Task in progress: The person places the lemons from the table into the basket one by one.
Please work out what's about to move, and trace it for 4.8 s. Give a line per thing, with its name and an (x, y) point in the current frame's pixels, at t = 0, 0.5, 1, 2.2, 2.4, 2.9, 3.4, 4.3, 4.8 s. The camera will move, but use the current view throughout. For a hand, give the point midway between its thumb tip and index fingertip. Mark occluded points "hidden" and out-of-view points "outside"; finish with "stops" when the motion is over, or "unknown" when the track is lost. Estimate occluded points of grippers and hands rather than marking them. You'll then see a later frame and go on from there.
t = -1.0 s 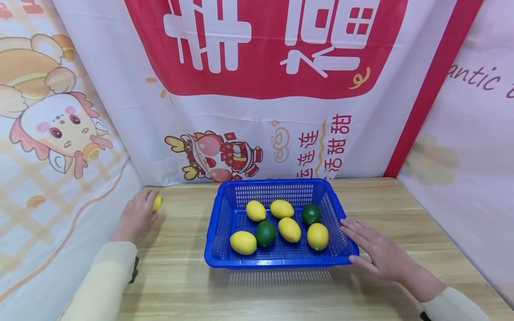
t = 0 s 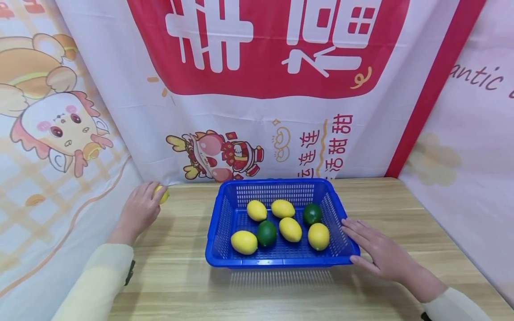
yellow lemon: (161, 194) (170, 192) (185, 189) (224, 190) (231, 193) (243, 199) (249, 204) (249, 212) (247, 221)
left hand: (158, 193) (170, 190) (184, 186) (223, 192) (229, 193) (242, 200) (248, 205) (250, 211) (249, 215)

